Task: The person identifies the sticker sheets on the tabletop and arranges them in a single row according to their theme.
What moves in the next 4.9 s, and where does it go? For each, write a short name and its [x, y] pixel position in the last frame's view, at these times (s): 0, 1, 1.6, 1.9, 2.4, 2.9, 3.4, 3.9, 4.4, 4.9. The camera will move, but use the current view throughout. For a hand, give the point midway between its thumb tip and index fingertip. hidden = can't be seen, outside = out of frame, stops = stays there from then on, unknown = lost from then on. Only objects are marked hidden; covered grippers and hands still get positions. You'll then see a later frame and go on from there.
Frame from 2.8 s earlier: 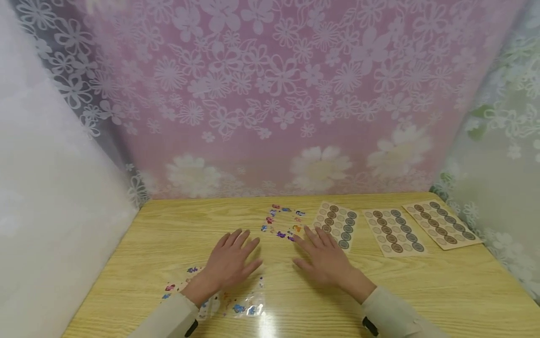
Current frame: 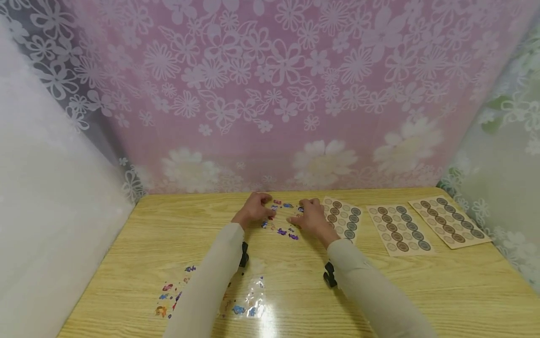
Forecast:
clear sticker sheet with colorful cartoon ponies: [283, 220] [283, 219] [283, 219] [281, 219] [282, 219] [285, 222] [286, 234] [291, 259] [296, 277] [298, 285]
left hand: [279, 207] [283, 202] [279, 201] [276, 201] [276, 203] [278, 207] [279, 220] [282, 242] [286, 260] [287, 269]
right hand: [300, 209] [300, 209] [299, 208] [299, 206] [305, 206] [303, 207] [304, 218] [309, 241] [314, 256] [314, 264]

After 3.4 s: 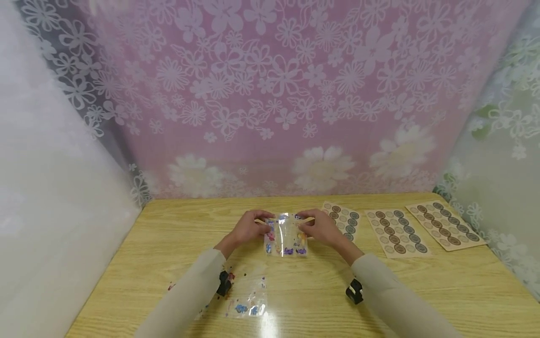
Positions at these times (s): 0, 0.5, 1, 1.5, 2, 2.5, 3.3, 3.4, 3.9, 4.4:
clear sticker sheet with colorful cartoon ponies: [286, 235] [291, 258] [296, 275] [298, 282] [298, 285] stops
left hand: [279, 222] [283, 244] [286, 260] [288, 269] [286, 274] stops
right hand: [304, 221] [308, 242] [313, 257] [313, 264] [313, 268] [312, 270] stops

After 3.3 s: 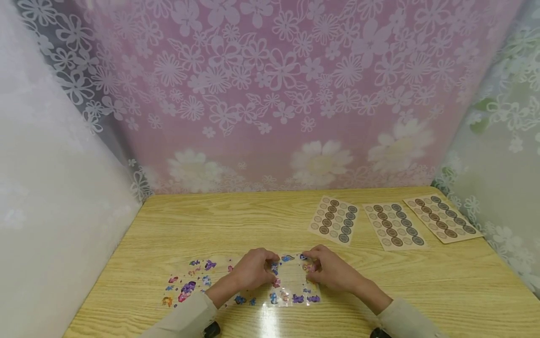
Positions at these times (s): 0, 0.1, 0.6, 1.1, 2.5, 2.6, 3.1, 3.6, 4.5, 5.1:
left hand: [284, 269] [283, 270] [282, 271] [282, 270] [282, 258] [281, 254] [290, 237] [309, 211] [323, 195] [329, 194]
right hand: [310, 263] [309, 263] [308, 264] [310, 266] [310, 261] [312, 260] [333, 244] [358, 214] [358, 205] [357, 207]

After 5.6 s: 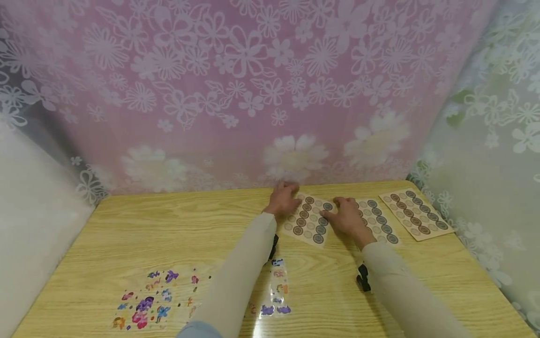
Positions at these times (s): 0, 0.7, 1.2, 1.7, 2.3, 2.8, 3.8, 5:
kraft sheet of round stickers: [310, 220] [310, 220] [310, 220] [308, 221] [308, 221] [308, 222] [309, 222] [320, 263]
left hand: [305, 192] [305, 196] [305, 197] [305, 196] [306, 198] [307, 199] [305, 196] [303, 234]

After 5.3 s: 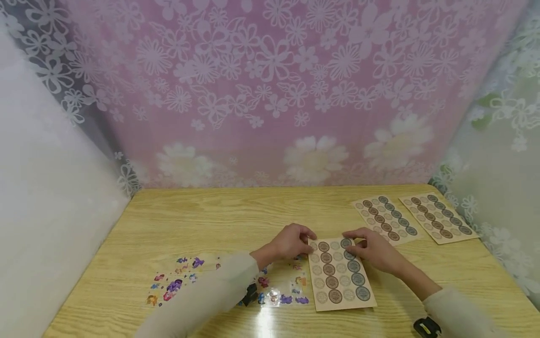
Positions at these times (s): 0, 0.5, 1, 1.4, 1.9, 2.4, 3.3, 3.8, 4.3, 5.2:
left hand: [321, 244] [319, 247] [317, 246] [317, 247] [317, 248] [315, 249] [314, 247] [314, 248] [315, 246] [334, 218]
right hand: [349, 241] [347, 247] [346, 248] [346, 249] [346, 248] [347, 252] [344, 256] [344, 256] [347, 256] [378, 217]

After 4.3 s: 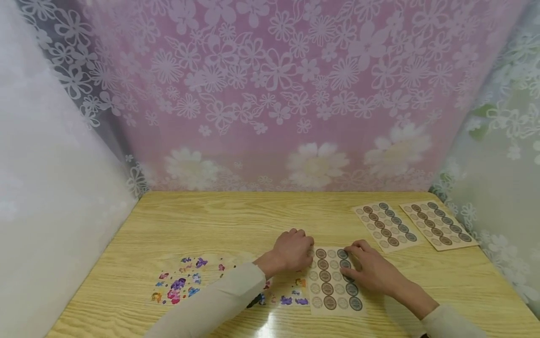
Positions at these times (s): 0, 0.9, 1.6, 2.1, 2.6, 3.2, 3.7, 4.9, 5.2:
left hand: [316, 249] [335, 221] [353, 208] [358, 209] stops
right hand: [347, 258] [378, 222] [385, 203] stops

